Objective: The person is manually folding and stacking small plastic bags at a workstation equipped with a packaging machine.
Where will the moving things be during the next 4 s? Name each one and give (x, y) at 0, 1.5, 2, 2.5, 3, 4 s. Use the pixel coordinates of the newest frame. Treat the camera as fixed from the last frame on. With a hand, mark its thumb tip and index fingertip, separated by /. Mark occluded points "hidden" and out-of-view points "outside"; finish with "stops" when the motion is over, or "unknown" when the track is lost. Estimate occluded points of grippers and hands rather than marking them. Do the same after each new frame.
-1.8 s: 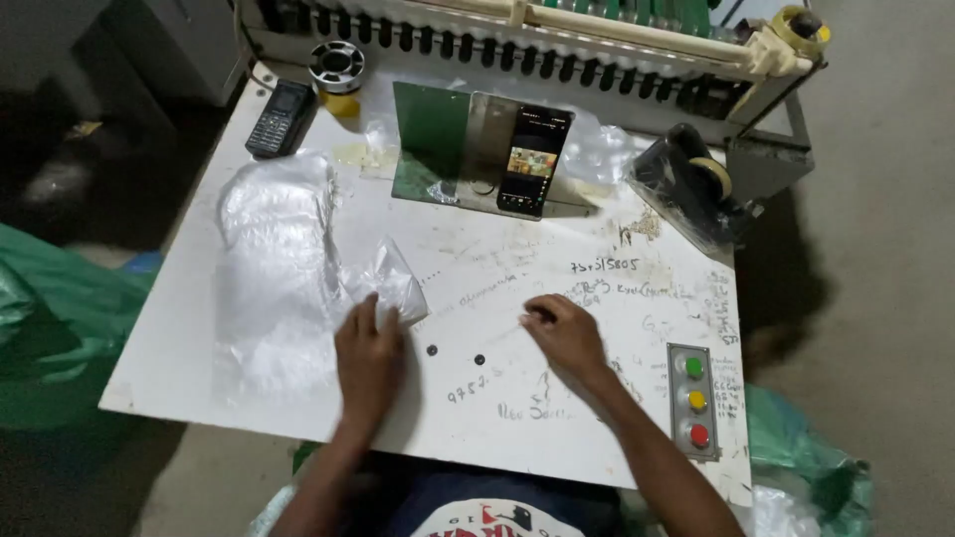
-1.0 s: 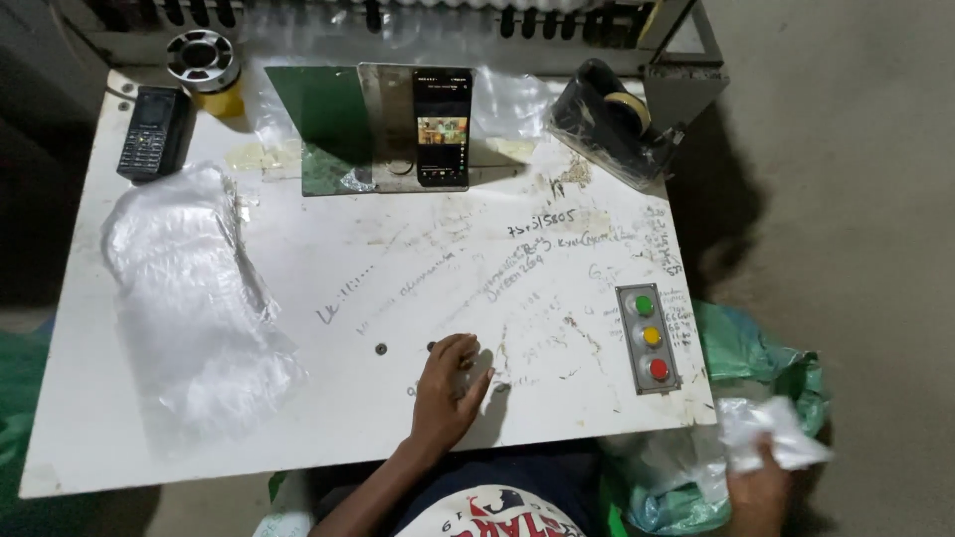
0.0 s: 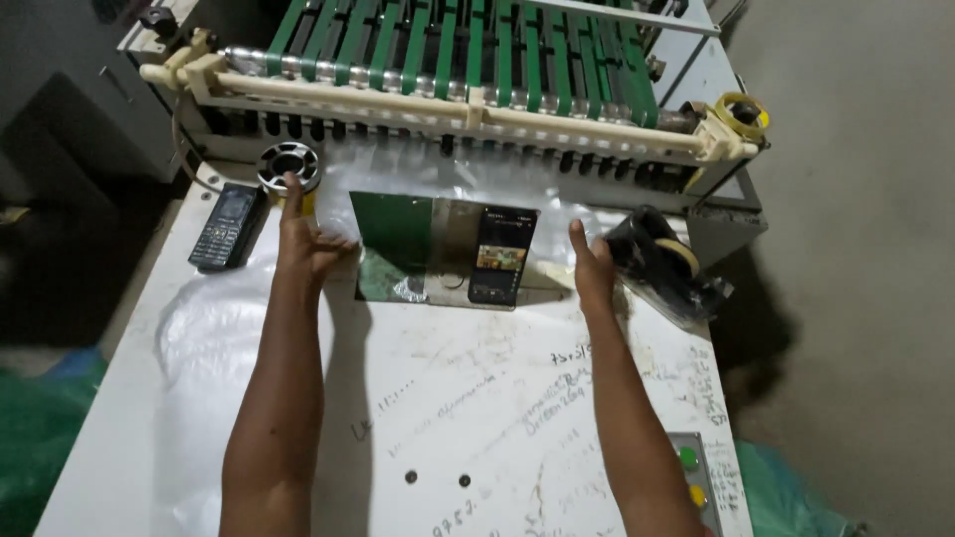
bundle of clear plastic bags: (340, 201) (500, 514) (486, 482) (468, 447) (488, 474) (651, 482)
left hand: (284, 173)/(318, 225) (455, 468)/(460, 483) (468, 484)/(467, 480) (457, 440)/(430, 399) (470, 469)/(466, 456) (463, 442)/(481, 450)
right hand: (574, 219)/(598, 239) (518, 484)/(509, 474) (502, 512)/(495, 469) (463, 502)/(455, 444) (484, 506)/(501, 443) (657, 486)/(673, 462)

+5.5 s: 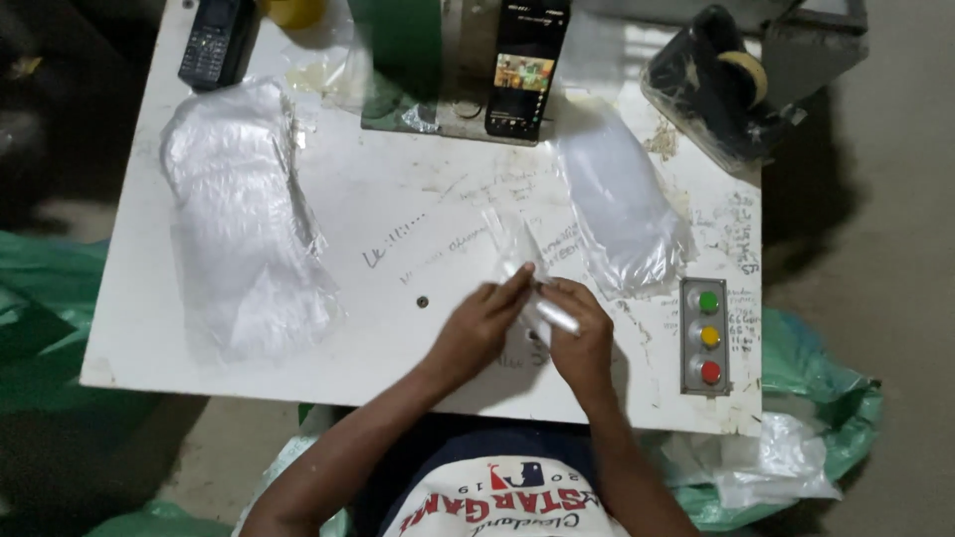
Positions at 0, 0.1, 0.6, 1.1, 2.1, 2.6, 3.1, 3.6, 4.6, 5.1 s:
bundle of clear plastic bags: (540, 298) (541, 291) (504, 250) (486, 279) (494, 378) (488, 394) (459, 310) (497, 290) (417, 225) (417, 225)
bundle of clear plastic bags: (619, 197) (619, 197) (619, 197) (619, 197) (619, 197) (619, 197) (619, 197) (619, 197) (616, 210) (555, 333)
single clear plastic bag: (519, 261) (530, 279) (504, 250) hidden hidden hidden hidden hidden hidden hidden
left hand: (506, 303)/(529, 287) (498, 302)/(511, 297) (539, 321)/(542, 317) (483, 286)/(483, 247) (484, 342)/(487, 333) (486, 363)/(479, 368) (464, 338)/(460, 315) (510, 317)/(505, 306) (395, 248)/(354, 212) (567, 315)/(550, 310)
right hand: (551, 303)/(540, 284) (544, 299)/(551, 269) (547, 273)/(529, 290) (516, 314)/(488, 279) (515, 329)/(505, 326) (527, 364)/(522, 367) (790, 75)/(765, 126) (775, 177)/(775, 199) (613, 208)/(661, 172) (547, 322)/(556, 310)

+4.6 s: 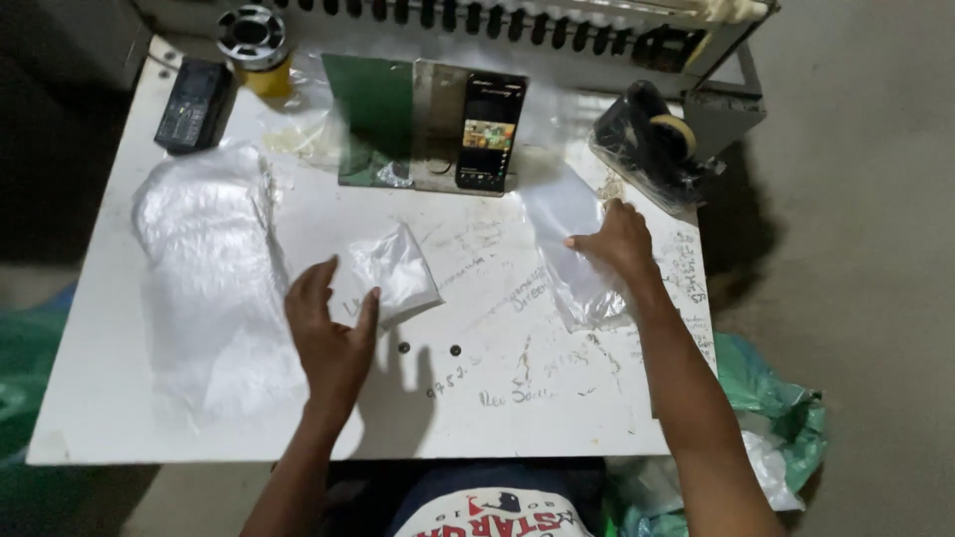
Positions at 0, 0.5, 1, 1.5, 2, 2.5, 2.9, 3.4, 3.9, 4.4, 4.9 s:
bundle of clear plastic bags: (575, 246) (531, 364) (512, 333) (508, 304) (503, 356) (506, 378) (667, 333) (558, 352) (524, 371) (556, 338) (536, 279)
single clear plastic bag: hidden hidden hidden hidden hidden hidden (522, 349) (536, 310) (523, 345) (545, 326) (537, 279)
left hand: (375, 293)/(335, 261) (541, 345)/(524, 342) (488, 365)/(495, 357) (493, 280)/(451, 250) (486, 347)/(485, 341) (202, 361)/(201, 368) (505, 314)/(508, 332) (501, 320)/(493, 323) (502, 327)/(505, 334) (523, 337)/(549, 318) (567, 326)/(569, 320)
right hand: (571, 244)/(610, 211) (523, 353)/(529, 342) (529, 375)/(530, 357) (524, 346)/(522, 311) (509, 363)/(508, 343) (514, 382)/(509, 357) (675, 337)/(696, 326) (577, 376)/(550, 346) (540, 383)/(534, 353) (569, 343)/(556, 326) (569, 304)/(574, 310)

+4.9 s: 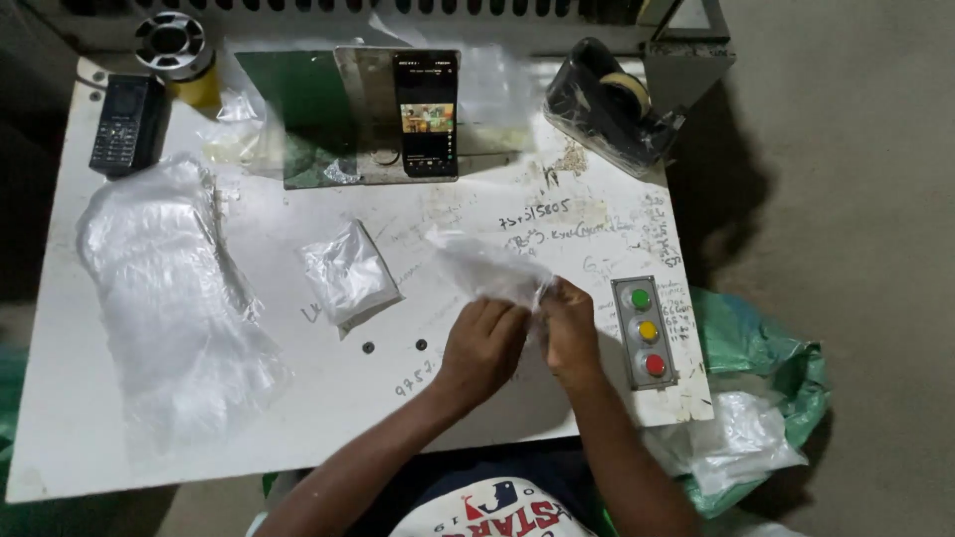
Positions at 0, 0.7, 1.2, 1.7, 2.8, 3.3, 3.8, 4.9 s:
bundle of clear plastic bags: (351, 274) (351, 274) (351, 274) (351, 274) (351, 274) (351, 274) (351, 274) (774, 386)
bundle of clear plastic bags: (492, 272) (460, 335) (535, 339) (469, 399) (444, 325) (453, 311) (464, 324) (782, 389)
left hand: (526, 318)/(527, 311) (468, 361)/(469, 320) (518, 347)/(516, 346) (471, 367)/(467, 351) (440, 349)/(438, 335) (467, 342)/(462, 329) (477, 336)/(475, 338) (426, 328)/(421, 309)
right hand: (531, 293)/(535, 299) (472, 364)/(471, 317) (522, 340)/(510, 294) (486, 362)/(489, 354) (685, 82)/(659, 121) (695, 176)/(698, 182) (484, 324)/(498, 342) (761, 408)/(797, 396)

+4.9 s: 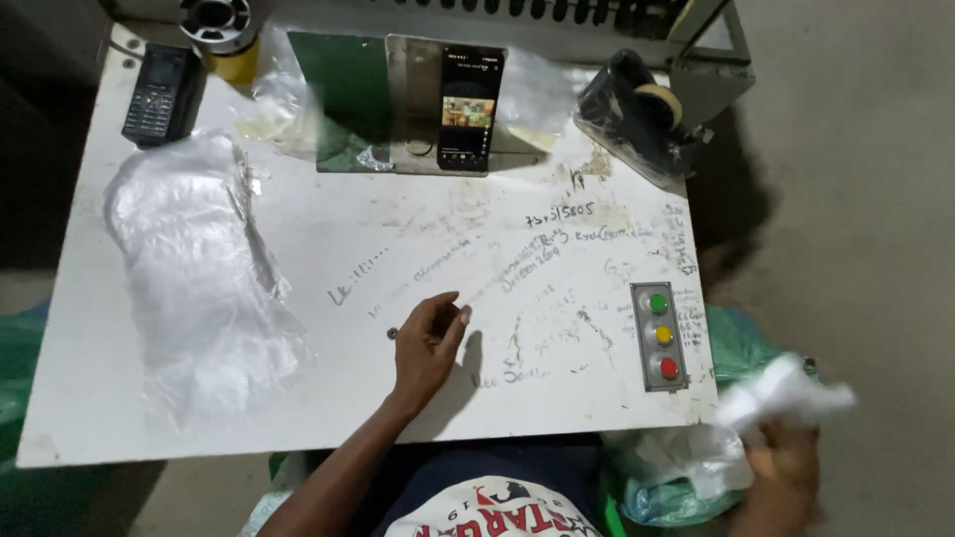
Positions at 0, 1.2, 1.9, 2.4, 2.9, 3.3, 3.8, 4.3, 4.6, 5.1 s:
bundle of clear plastic bags: (286, 87) (247, 29) (444, 339) (479, 254) (454, 287) (445, 294) (480, 310) (499, 326) (539, 331) (511, 358)
bundle of clear plastic bags: (534, 92) (524, 81) (577, 246) stops
single clear plastic bag: hidden hidden hidden hidden hidden hidden hidden (224, 355) (361, 363) (465, 317)
left hand: (465, 314)/(458, 297) (286, 60)/(253, 54) (429, 320)/(428, 293) (477, 295)/(462, 277) (436, 322)/(425, 286) (440, 278)/(397, 245) (462, 305)/(465, 304) (185, 370)/(186, 375) (354, 332)/(353, 308) (441, 329)/(443, 311)
right hand: (768, 416)/(801, 407) (519, 94)/(557, 77) (495, 328)/(484, 272) (478, 303)/(493, 273) (494, 328)/(508, 274) (451, 332)/(444, 293) (468, 330)/(477, 304) (498, 337)/(503, 309) (542, 329)/(542, 331) (529, 384)/(504, 344)

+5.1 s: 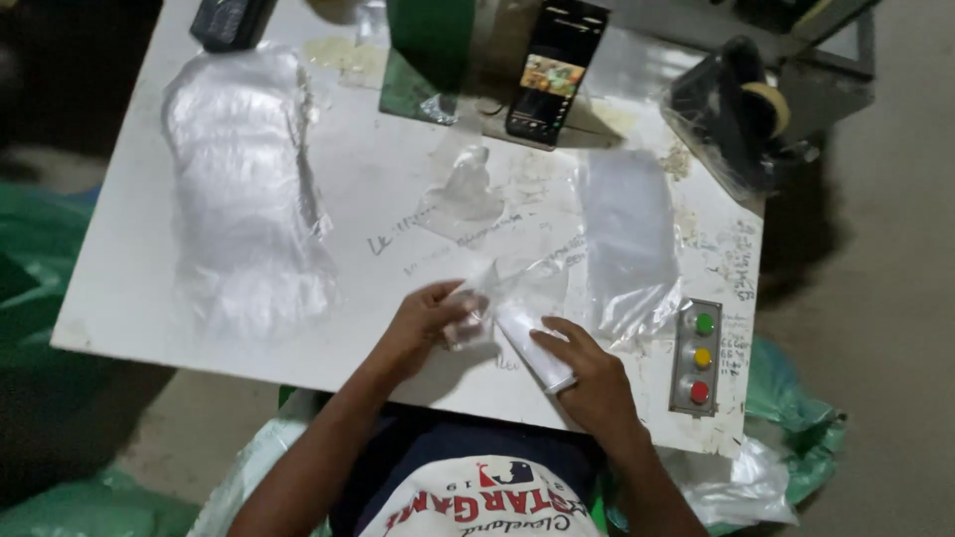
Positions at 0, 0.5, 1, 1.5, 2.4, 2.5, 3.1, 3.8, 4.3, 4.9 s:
bundle of clear plastic bags: (537, 346) (556, 337) (536, 326) (528, 260) (433, 258) (425, 260) (392, 280) (421, 277) stops
bundle of clear plastic bags: (630, 243) (630, 243) (630, 243) (630, 243) (630, 243) (630, 243) (630, 243) (613, 251) (595, 277) (627, 289)
single clear plastic bag: (500, 295) (495, 299) (541, 280) (526, 260) hidden hidden hidden hidden hidden hidden
crumpled clear plastic bag: (463, 191) (463, 191) (463, 191) (463, 191) (463, 191) (463, 191) (463, 191) (477, 209) hidden hidden
left hand: (474, 304)/(477, 284) (472, 306)/(468, 298) (492, 303)/(510, 286) (562, 321)/(564, 314) (453, 307)/(461, 283) (430, 282)/(440, 249) (490, 316)/(468, 251) (450, 198)/(456, 199) (548, 241)/(556, 241) (615, 263)/(623, 251)
right hand: (550, 377)/(533, 331) (540, 342)/(546, 329) (537, 325)/(530, 313) (544, 294)/(535, 293) (484, 254)/(458, 259) (464, 251)/(440, 252) (541, 292)/(551, 269) (612, 246)/(666, 220) (594, 271)/(606, 249) (628, 253)/(636, 226)

